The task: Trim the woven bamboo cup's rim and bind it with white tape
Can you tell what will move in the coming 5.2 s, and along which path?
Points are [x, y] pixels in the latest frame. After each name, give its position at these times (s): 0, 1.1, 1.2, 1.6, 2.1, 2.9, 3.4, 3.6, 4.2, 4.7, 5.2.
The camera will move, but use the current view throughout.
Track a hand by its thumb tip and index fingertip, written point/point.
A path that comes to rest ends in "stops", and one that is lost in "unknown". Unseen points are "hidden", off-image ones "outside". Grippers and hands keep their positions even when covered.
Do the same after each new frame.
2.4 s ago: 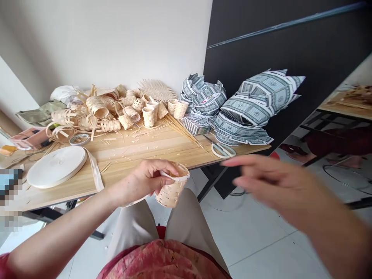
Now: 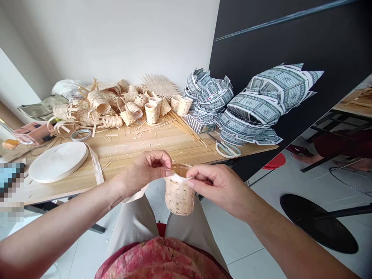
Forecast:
woven bamboo cup: [180, 191] [178, 190] [177, 188] [175, 189] [174, 180] [168, 155] [169, 159] stops
white tape strip: [133, 198] [129, 202] [129, 204] [128, 200] [133, 199] [102, 176] [101, 181] stops
needle with black thread: hidden hidden hidden hidden hidden [195, 177] [185, 199] [179, 198] [174, 193] stops
left hand: [180, 172]/[169, 171] [170, 174]/[171, 180] [168, 176]/[169, 179] [172, 174]/[172, 179] [178, 174]/[166, 181] [162, 174]/[163, 180] [164, 185]/[164, 188] [162, 184]/[164, 188] [161, 182]/[161, 188] [161, 184]/[160, 189] [163, 186]/[162, 191]
right hand: [187, 181]/[192, 190] [186, 179]/[189, 188] [184, 178]/[187, 187] [182, 177]/[185, 183] [184, 176]/[182, 183] [225, 172]/[212, 170] [196, 168]/[191, 181] [194, 168]/[188, 180] [189, 167]/[184, 180] [188, 169]/[184, 182] [188, 172]/[185, 184]

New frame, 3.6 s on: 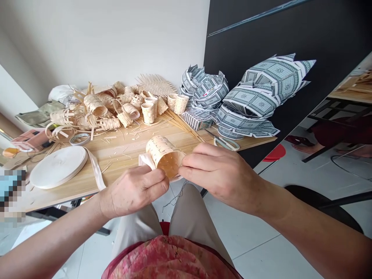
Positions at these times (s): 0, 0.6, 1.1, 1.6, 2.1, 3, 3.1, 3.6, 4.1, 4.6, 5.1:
woven bamboo cup: [164, 157] [163, 158] [164, 159] [164, 160] [176, 174] [177, 174] [177, 174] [173, 168] [168, 165] [164, 158] [162, 142]
white tape strip: [101, 182] [103, 181] [103, 181] [102, 182] [98, 179] [124, 206] [124, 205] [124, 202] [123, 202] [125, 199] [137, 186]
needle with black thread: [176, 195] [172, 190] [173, 191] [174, 189] [170, 198] [175, 198] [174, 199] [173, 199] [172, 194] [166, 187] [170, 167]
left hand: [160, 182]/[162, 186] [159, 181]/[160, 187] [159, 182]/[159, 188] [161, 184]/[161, 190] [173, 189]/[178, 195] [172, 181]/[174, 191] [172, 182]/[174, 192] [172, 177]/[174, 185] [167, 179]/[169, 185] [162, 172]/[169, 178] [166, 157]/[170, 158]
right hand: [189, 164]/[185, 177] [185, 164]/[182, 178] [184, 166]/[182, 179] [184, 169]/[182, 181] [183, 173]/[182, 187] [179, 170]/[179, 181] [179, 171]/[180, 182] [173, 172]/[180, 185] [166, 171]/[177, 179] [164, 165]/[172, 172] [178, 149]/[174, 153]

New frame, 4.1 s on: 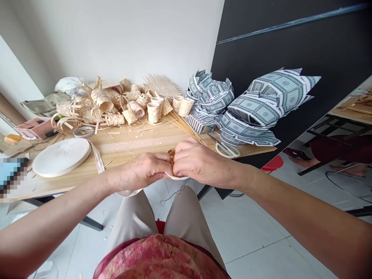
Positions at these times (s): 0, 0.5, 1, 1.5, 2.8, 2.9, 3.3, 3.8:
woven bamboo cup: [174, 163] [170, 156] [169, 140] [169, 136] [157, 132] [158, 133] [161, 140] [164, 148]
white tape strip: [129, 194] [130, 191] [142, 180] [151, 166] [149, 168] [148, 170] [116, 170] [112, 178]
needle with black thread: [176, 191] [171, 183] [175, 166] [189, 151] [188, 173] [188, 174] [175, 171] [171, 183]
left hand: [173, 175]/[174, 182] [168, 169]/[174, 176] [172, 155]/[175, 157] [164, 145]/[173, 144] [160, 142]/[163, 140] [159, 142]/[163, 140] [161, 150]/[166, 148] [163, 159]/[173, 156]
right hand: [172, 169]/[182, 178] [169, 163]/[177, 170] [183, 149]/[180, 152] [200, 155]/[200, 156] unknown

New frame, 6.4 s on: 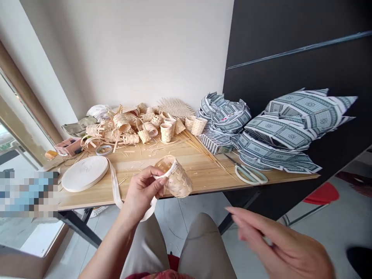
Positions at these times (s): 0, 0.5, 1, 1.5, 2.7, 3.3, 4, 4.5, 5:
woven bamboo cup: [175, 177] [183, 178] [184, 177] [183, 178] [177, 173] [181, 179] [189, 193] [186, 191] [180, 187]
white tape strip: [121, 205] [125, 207] [128, 206] [128, 206] [132, 208] [131, 208] [125, 205] [143, 223] [139, 221]
needle with black thread: [181, 217] [185, 209] [185, 209] [185, 209] [187, 212] [190, 209] [192, 226] [186, 213] [184, 203]
left hand: [167, 177]/[164, 180] [178, 182]/[175, 185] [183, 185]/[179, 189] [183, 185]/[180, 190] [178, 188]/[183, 190] [183, 197]/[188, 197] [188, 207]/[193, 211] [184, 203]/[186, 209] [182, 192]/[183, 201]
right hand: [241, 219]/[231, 211] [198, 186]/[187, 189] [198, 186]/[190, 194] [198, 186]/[190, 193] [198, 197]/[194, 202] [200, 190]/[195, 196] [203, 175]/[206, 179] [261, 147]/[271, 152] [283, 150]/[292, 150]

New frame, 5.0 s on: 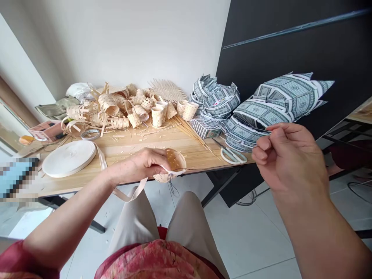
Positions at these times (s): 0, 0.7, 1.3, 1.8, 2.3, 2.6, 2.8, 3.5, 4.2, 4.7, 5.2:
woven bamboo cup: [171, 165] [167, 153] [172, 145] [160, 140] [155, 139] [148, 133] [142, 130] [138, 129] [152, 135] [157, 142] [143, 151]
white tape strip: [129, 198] [135, 195] [141, 194] [133, 197] [131, 198] [132, 198] [131, 198] [128, 199] [129, 195] [130, 199] [121, 199]
needle with black thread: [173, 181] [174, 163] [177, 165] [177, 160] [171, 171] [171, 160] [175, 157] [164, 170] [159, 161] [170, 159] [191, 156]
left hand: [173, 170]/[173, 178] [167, 156]/[175, 156] [171, 159]/[181, 156] [159, 149]/[167, 147] [155, 145]/[162, 144] [147, 139]/[154, 137] [143, 136]/[149, 133] [138, 131]/[144, 128] [148, 143]/[156, 140] [149, 149]/[158, 148] [138, 150]/[145, 151]
right hand: [268, 127]/[276, 126] [209, 162]/[210, 163] [174, 160]/[176, 163] [189, 169]/[187, 173] [178, 186]/[183, 194] [183, 175]/[184, 179] [199, 170]/[199, 165] [186, 204]/[178, 196] [176, 167]/[172, 159] [178, 168]/[175, 173] [224, 171]/[222, 171]

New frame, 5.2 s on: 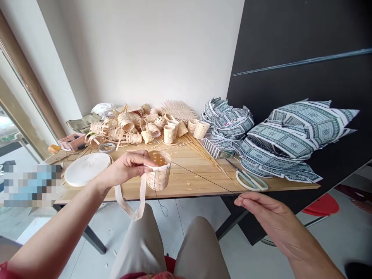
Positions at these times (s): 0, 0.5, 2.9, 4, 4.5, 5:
woven bamboo cup: [158, 170] [162, 179] [181, 183] [176, 185] [186, 201] [190, 201]
white tape strip: [135, 216] [133, 218] [123, 183] [127, 185] [142, 221] [145, 221]
needle with black thread: [203, 178] [230, 182] hidden [194, 223] [187, 226] [183, 232]
left hand: [153, 169]/[159, 170] [158, 179]/[163, 183] [170, 200]/[173, 206] [169, 205]/[173, 210] [182, 207]/[183, 216] [186, 206]/[187, 217]
right hand: [240, 199]/[239, 198] [320, 185]/[315, 183] unknown

